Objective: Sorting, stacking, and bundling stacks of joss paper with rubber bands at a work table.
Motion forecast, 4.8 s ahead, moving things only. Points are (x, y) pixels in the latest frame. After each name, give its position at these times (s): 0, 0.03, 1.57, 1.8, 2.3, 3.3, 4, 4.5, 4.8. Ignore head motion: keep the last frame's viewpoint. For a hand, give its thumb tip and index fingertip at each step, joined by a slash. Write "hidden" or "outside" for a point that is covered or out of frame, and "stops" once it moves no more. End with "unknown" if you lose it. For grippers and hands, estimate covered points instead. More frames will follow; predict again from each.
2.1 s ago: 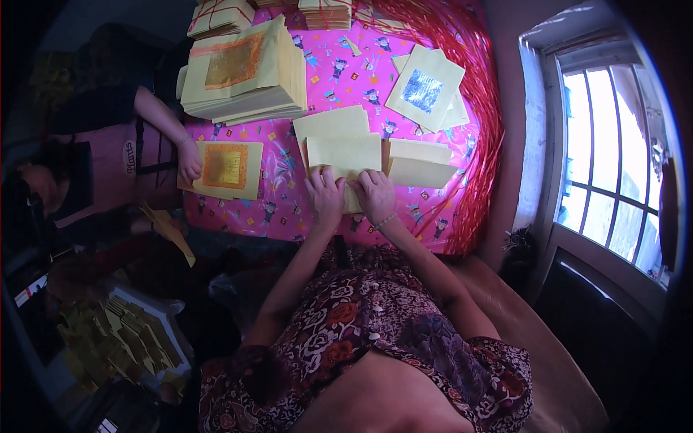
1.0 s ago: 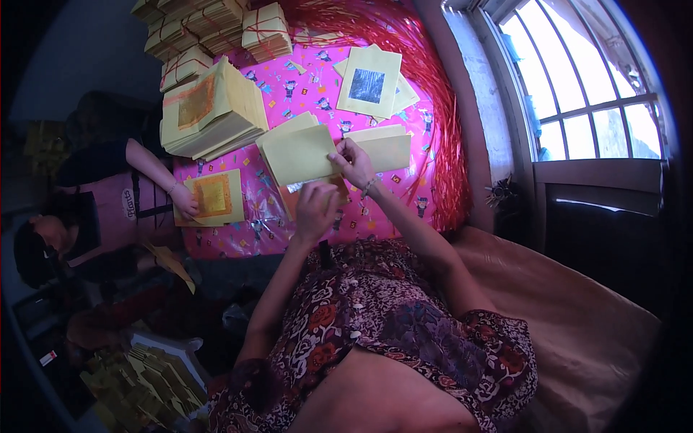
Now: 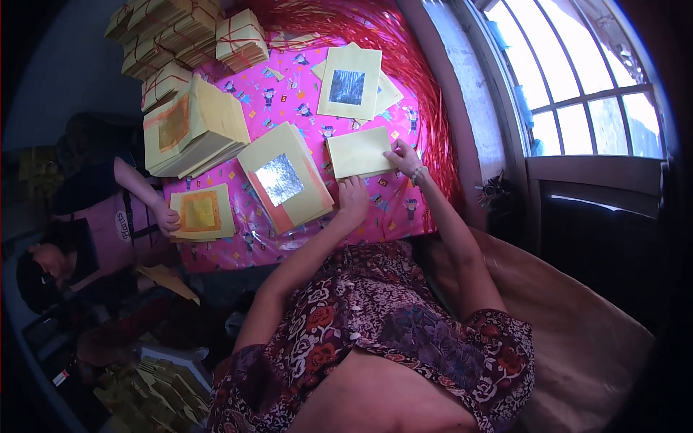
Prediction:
sheaf of silver-foil joss paper: (349, 86) (349, 86) (349, 86) (349, 89) (344, 85) (311, 150) (335, 117) (297, 167) (273, 157)
left hand: (361, 190)/(356, 180) (360, 191)/(356, 181) (369, 177)/(354, 162) (371, 180)/(356, 164) (372, 180)/(357, 166) (281, 167)/(288, 167) (253, 201)/(259, 198) (274, 198)/(278, 189) (249, 192)/(246, 176)
right hand: (384, 153)/(390, 152) (384, 154)/(390, 152) (379, 111)/(395, 106) (371, 96)/(392, 84) (368, 86)/(374, 77) (343, 143)/(342, 135) (377, 135)/(379, 127) (329, 170)/(334, 164) (312, 164)/(313, 151)

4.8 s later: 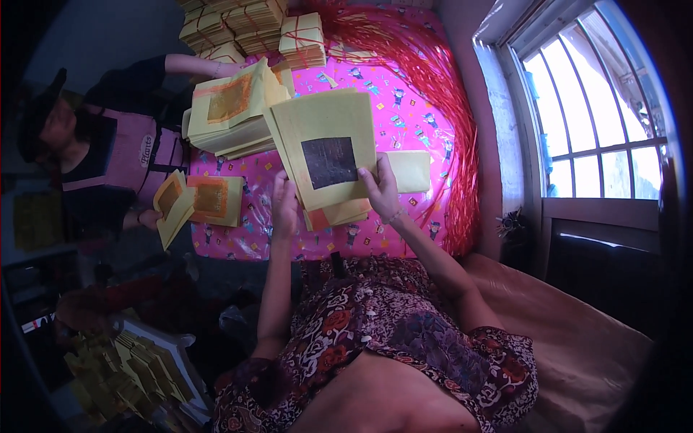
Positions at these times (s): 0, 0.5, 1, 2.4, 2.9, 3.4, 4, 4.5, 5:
sheaf of silver-foil joss paper: (327, 154) (318, 184) (324, 172) (332, 169) stops
left hand: (294, 183)/(293, 167) (303, 186)/(299, 177) (317, 174)/(304, 162) (336, 183)/(335, 184) stops
right hand: (361, 170)/(364, 158) (349, 182)/(349, 167) (348, 181)/(348, 155) (348, 199)/(349, 176) stops

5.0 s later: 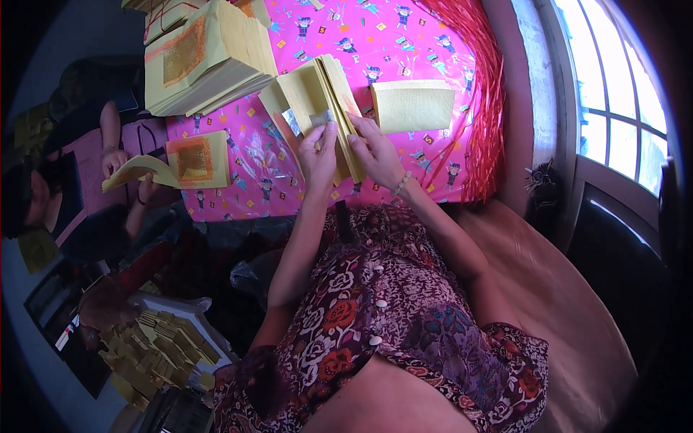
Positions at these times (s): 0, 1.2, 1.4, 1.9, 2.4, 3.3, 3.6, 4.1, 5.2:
sheaf of silver-foil joss paper: (325, 109) (325, 109) (325, 108) (324, 108) (325, 109) (349, 104) (407, 72) (430, 80) (325, 119)
loose silver-foil joss paper: hidden hidden hidden hidden hidden (309, 111) (310, 64) (380, 6) (399, 23)
left hand: (331, 122)/(334, 122) (331, 122)/(336, 120) (330, 122)/(335, 121) (333, 121)/(340, 123) (330, 122)/(336, 122) (296, 111)/(296, 116) (292, 25)/(292, 34) outside/(380, 8) (302, 126)/(296, 116)
right hand: (351, 138)/(350, 114) (346, 142)/(348, 115) (346, 142)/(348, 115) (347, 143)/(347, 115) (347, 142)/(348, 115) (382, 119)/(375, 109) (443, 103)/(440, 91) (464, 113)/(463, 96) (359, 119)/(357, 104)

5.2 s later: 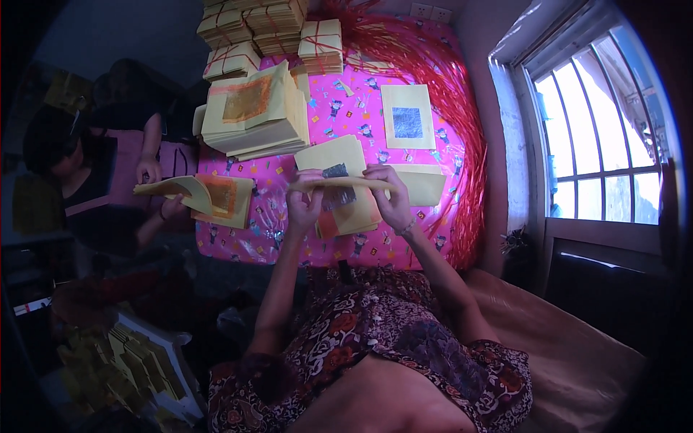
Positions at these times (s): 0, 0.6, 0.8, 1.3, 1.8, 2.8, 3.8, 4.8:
sheaf of silver-foil joss paper: (342, 185) (349, 214) (346, 206) (343, 193) (341, 214) (340, 202) (343, 208) (344, 202)
left hand: (323, 188)/(320, 180) (329, 231)/(327, 220) (327, 223)/(322, 212) (317, 211)/(312, 202) (317, 207)/(317, 204) (316, 208)/(311, 201) (323, 224)/(319, 226) (341, 221)/(330, 214)
right hand: (368, 188)/(369, 177) (372, 225)/(372, 215) (375, 212)/(378, 209) (378, 198)/(382, 195) (384, 206)/(379, 190) (378, 198)/(371, 189) (371, 213)/(383, 216) (369, 208)/(381, 209)

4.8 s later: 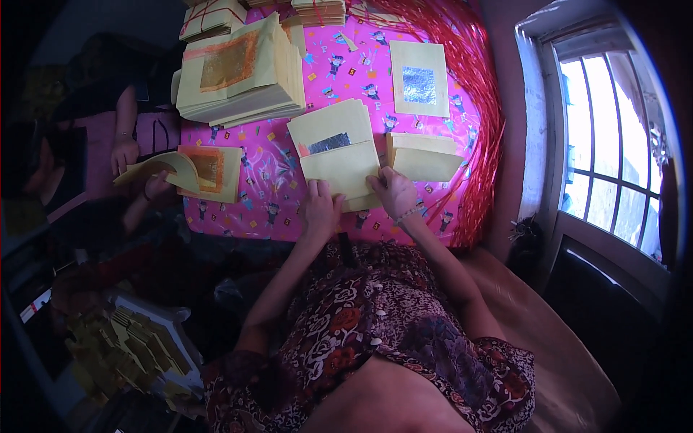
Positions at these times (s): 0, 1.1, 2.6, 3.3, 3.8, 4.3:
sheaf of silver-foil joss paper: (342, 173) (341, 174) (413, 164) (413, 156) stops
left hand: (339, 194)/(326, 187) (336, 202)/(322, 190) (378, 181)/(372, 156) (381, 167)/(371, 131) (382, 152)/(380, 128) (382, 166)/(389, 148)
right hand: (370, 181)/(383, 181) (346, 196)/(357, 194) (430, 179)/(431, 174) (425, 167)/(432, 166) (426, 168)/(433, 154) (433, 162)/(434, 149)

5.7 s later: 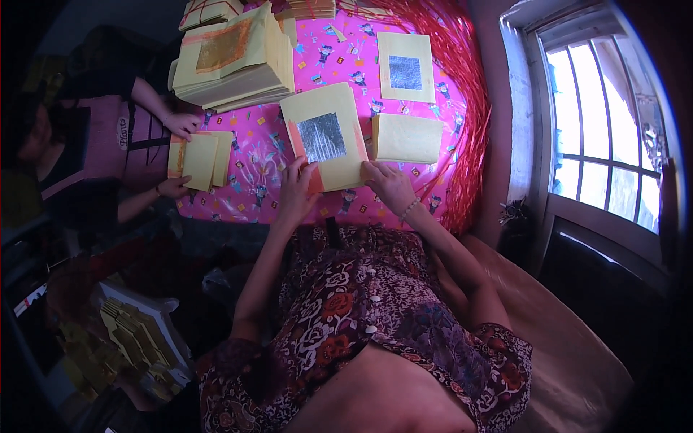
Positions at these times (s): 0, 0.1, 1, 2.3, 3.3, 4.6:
orange-striped silver-foil joss sheets: (324, 136) (324, 138) (324, 135) (320, 118) stops
left hand: (318, 194)/(315, 162) (318, 195)/(316, 162) (317, 189)/(314, 180) (298, 137)/(294, 135) (299, 131)/(288, 126) (323, 140)/(303, 127)
right hand: (368, 183)/(367, 162) (368, 184)/(366, 163) (363, 165)/(368, 160) (350, 129)/(361, 124) (349, 122)/(364, 123) (335, 136)/(344, 135)

